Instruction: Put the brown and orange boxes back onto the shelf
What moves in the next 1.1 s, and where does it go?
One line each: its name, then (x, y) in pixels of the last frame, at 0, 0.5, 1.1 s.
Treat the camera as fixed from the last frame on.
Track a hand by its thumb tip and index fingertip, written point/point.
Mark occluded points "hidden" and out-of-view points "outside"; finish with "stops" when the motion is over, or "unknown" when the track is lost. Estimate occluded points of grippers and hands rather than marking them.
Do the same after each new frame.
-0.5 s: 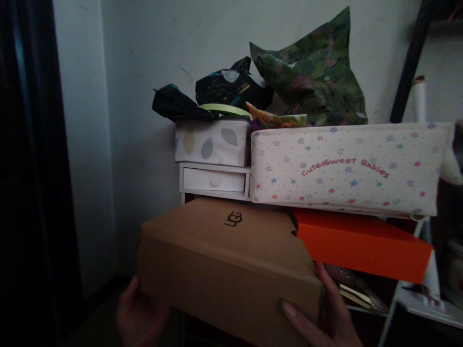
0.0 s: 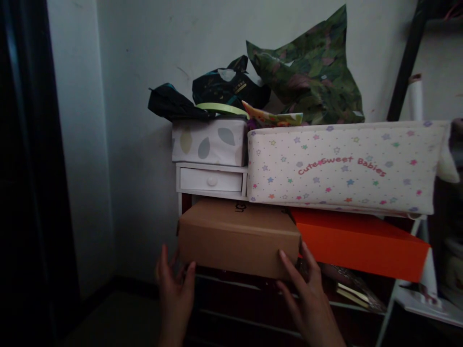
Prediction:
brown cardboard shoe box: (237, 238) (237, 230) (235, 228)
left hand: (196, 260)/(168, 245) (220, 262)/(203, 241) (237, 271)/(238, 249)
right hand: (285, 281)/(282, 254) (287, 272)/(289, 245) (333, 261)/(343, 229)

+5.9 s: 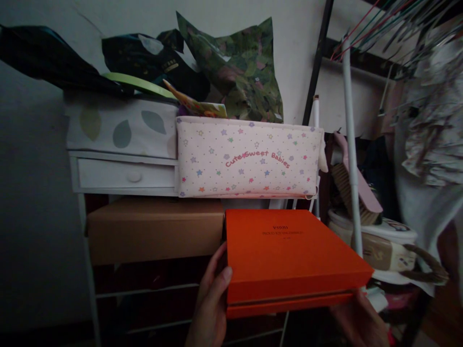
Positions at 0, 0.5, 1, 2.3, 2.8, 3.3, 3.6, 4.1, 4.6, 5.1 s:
orange shoe box: (289, 260) (277, 239) (271, 230) (268, 222) stops
red high-heeled shoe: hidden hidden (208, 270) (208, 270) (209, 268) (208, 263) (211, 263) stops
red high-heeled shoe: hidden hidden (157, 277) (157, 277) (157, 277) (157, 277) (157, 277) (157, 277) (157, 277) (165, 271)
left hand: (225, 265)/(225, 246) (228, 276)/(222, 259) (247, 291)/(236, 251) (189, 282)/(193, 273) (204, 290)/(203, 262) (206, 280)/(203, 258) (208, 280)/(206, 258) (212, 281)/(207, 258) (150, 281)/(134, 280) unknown
right hand: (354, 285)/(349, 278) (328, 255)/(322, 247) unknown

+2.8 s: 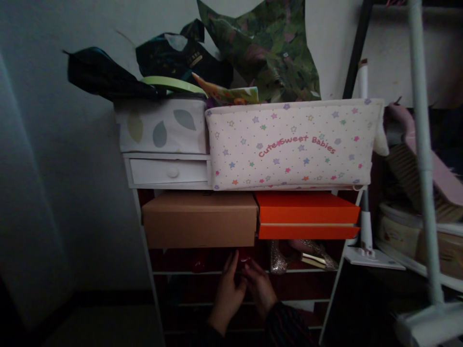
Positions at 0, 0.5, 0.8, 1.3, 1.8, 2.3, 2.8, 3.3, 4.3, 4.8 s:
red high-heeled shoe: (199, 261) (199, 261) (199, 261) (199, 261) (199, 261) (205, 258) (229, 255) stops
glittery high-heeled shoe: (278, 257) (278, 257) (278, 257) (278, 257) (278, 257) (278, 257) (278, 257) (278, 257) (279, 252) (272, 249)
left hand: (242, 278)/(237, 252) (243, 269)/(237, 248) (245, 270)/(239, 248) (249, 271)/(241, 249) (194, 266)/(181, 262) unknown
right hand: (246, 264)/(245, 256) (249, 260)/(252, 242) (252, 260)/(254, 241) (250, 261)/(254, 241) (229, 283)/(224, 262) (214, 283)/(220, 250) (230, 264)/(234, 246) (252, 263)/(248, 251) (278, 251)/(278, 249) (270, 248)/(270, 247)

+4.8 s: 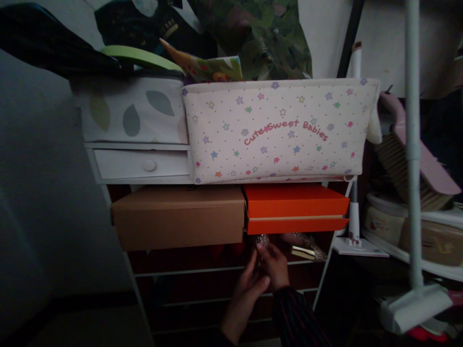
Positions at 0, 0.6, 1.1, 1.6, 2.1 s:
glittery high-heeled shoe: (304, 247) (304, 247) (304, 247) (302, 244) (281, 243)
left hand: (267, 279)/(258, 250) (265, 275)/(254, 248) (266, 268)/(267, 264) (274, 273)/(274, 264) (286, 283)/(276, 254)
right hand: (259, 244)/(260, 242) (257, 246)/(256, 241) (309, 251)/(301, 255) (291, 247)/(296, 249) (275, 254)/(281, 251)

